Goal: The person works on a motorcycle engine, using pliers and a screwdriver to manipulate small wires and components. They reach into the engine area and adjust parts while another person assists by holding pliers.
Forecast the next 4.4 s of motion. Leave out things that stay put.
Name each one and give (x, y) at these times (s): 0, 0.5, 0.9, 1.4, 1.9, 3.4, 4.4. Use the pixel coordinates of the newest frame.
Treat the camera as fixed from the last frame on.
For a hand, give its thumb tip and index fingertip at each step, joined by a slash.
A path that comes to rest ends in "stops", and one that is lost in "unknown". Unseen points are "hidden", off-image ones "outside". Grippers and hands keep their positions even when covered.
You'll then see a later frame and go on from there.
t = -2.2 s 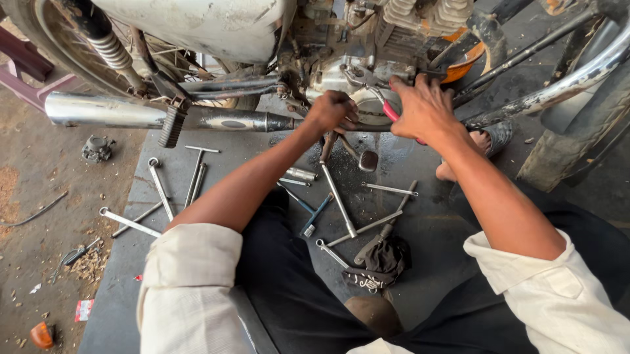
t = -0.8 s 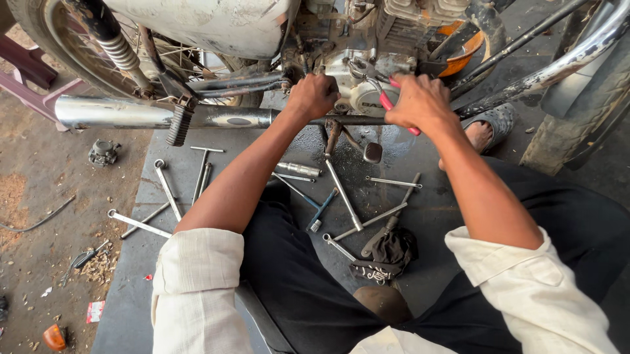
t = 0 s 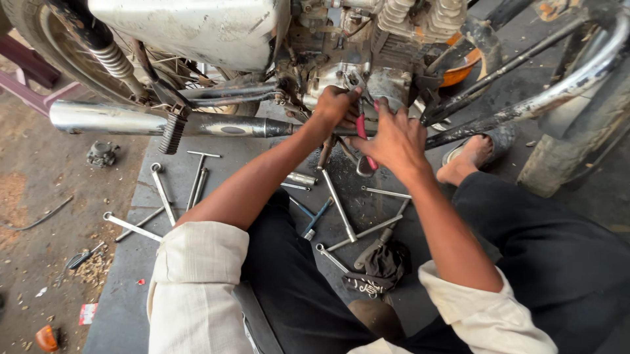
red-handled pliers: (364, 106) (381, 110) (378, 115) (376, 119) (381, 111) (325, 149) (372, 115)
left hand: (360, 87)/(357, 104) (363, 89)/(359, 104) (362, 92)/(358, 108) (365, 99)/(342, 86) (341, 90)/(350, 75) (317, 82)/(316, 75) (351, 76)/(347, 70)
right hand: (355, 147)/(386, 101) (438, 118)/(374, 121) (421, 123)/(364, 131) (412, 149)/(360, 133) (414, 141)/(361, 126) (296, 173)/(298, 150) (390, 154)/(346, 118)

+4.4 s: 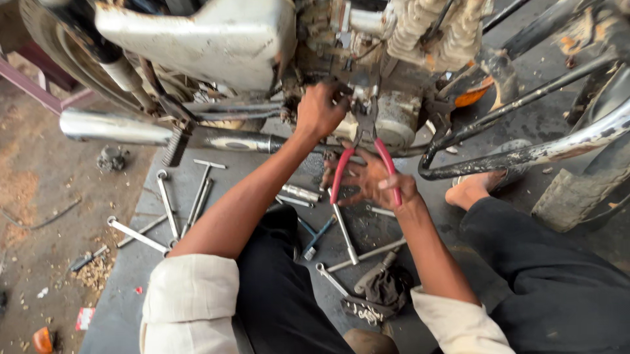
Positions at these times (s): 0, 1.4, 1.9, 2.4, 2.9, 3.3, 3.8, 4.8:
red-handled pliers: (366, 144) (351, 144) (360, 148) (359, 139) (354, 139) (348, 141) (339, 135) (326, 143)
left hand: (349, 99)/(346, 92) (353, 113)/(343, 124) (356, 118)/(348, 129) (357, 110)/(350, 126) (354, 110)/(346, 127) (357, 109)/(341, 117) (319, 112)/(313, 127) (318, 109)/(308, 119)
right hand: (382, 187)/(341, 144) (349, 175)/(327, 150) (371, 175)/(334, 150) (376, 168)/(330, 159) (366, 178)/(333, 165) (353, 178)/(327, 160) (329, 172)/(309, 139) (310, 168)/(302, 143)

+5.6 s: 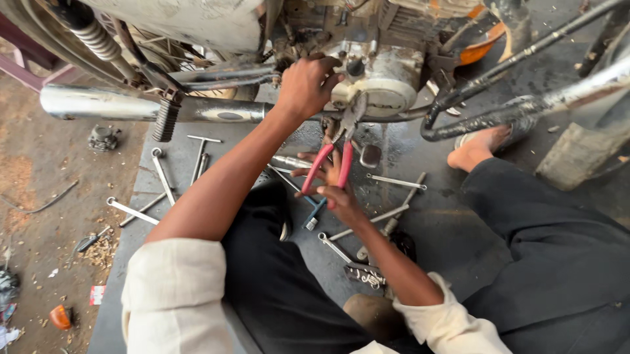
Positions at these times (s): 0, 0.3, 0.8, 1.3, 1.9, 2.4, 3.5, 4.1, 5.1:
red-handled pliers: (340, 144) (353, 159) (358, 157) (336, 144) (314, 141) (319, 124) (328, 75) (330, 72) (324, 175)
left hand: (342, 75)/(338, 68) (358, 62)/(355, 58) (339, 71)/(341, 57) (310, 113)/(320, 99) (325, 88)/(318, 61) (331, 77)/(329, 75) (341, 91)/(319, 91) (341, 95)/(320, 91) (355, 69)/(353, 61)
right hand: (322, 193)/(327, 138) (328, 189)/(345, 149) (333, 187)/(347, 151) (321, 185)/(327, 135) (310, 180)/(311, 133) (314, 173)/(315, 120) (292, 117)/(285, 95) (296, 92)/(278, 88) (314, 214)/(314, 174)

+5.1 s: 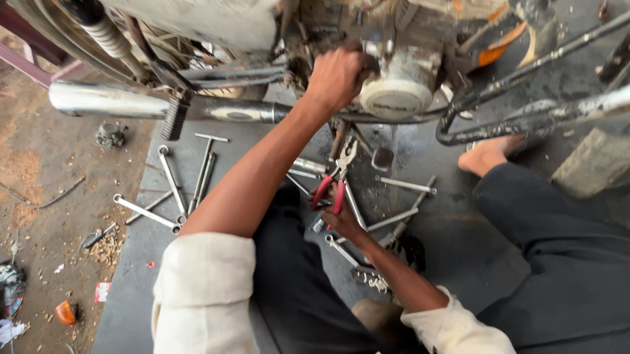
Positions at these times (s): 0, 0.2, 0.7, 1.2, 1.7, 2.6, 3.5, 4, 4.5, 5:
red-handled pliers: (337, 177) (348, 205) (397, 196) (381, 189) stops
blue T-handle socket wrench: (305, 192) (305, 192) (305, 192) (313, 193) (317, 204) (356, 161) (383, 132) (366, 148) (357, 147) (358, 154)
left hand: (372, 71)/(370, 62) (372, 74)/(374, 74) (321, 150)/(328, 116) (313, 175)/(314, 155) (327, 152)/(334, 130) (343, 109)/(342, 94) (388, 177)/(409, 146) (385, 222)/(403, 203) (364, 198)/(365, 174) (359, 192)/(360, 180)
right hand: (323, 216)/(324, 175) (333, 228)/(339, 203) (377, 206)/(384, 192) (318, 211)/(317, 199) (323, 215)/(330, 209) (335, 187)/(336, 171) (369, 170)/(356, 175) (368, 178)/(351, 174) (359, 179)/(347, 159) (355, 163)/(347, 175)

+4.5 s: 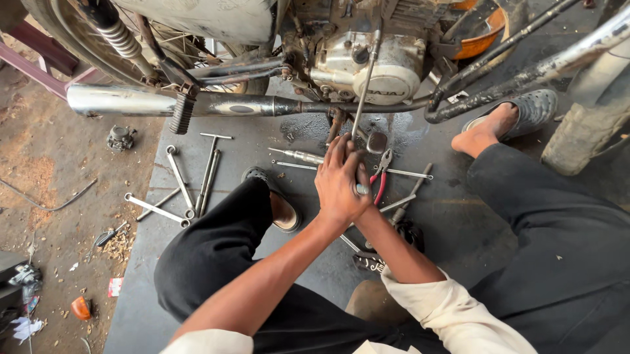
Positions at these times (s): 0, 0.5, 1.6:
blue T-handle socket wrench: (355, 128) (356, 136) (343, 135)
left hand: (365, 177)/(364, 154) (358, 169)/(360, 158) (388, 204)/(417, 131)
right hand: (360, 165)/(347, 146) (355, 149)/(348, 161) (333, 208)/(331, 213)

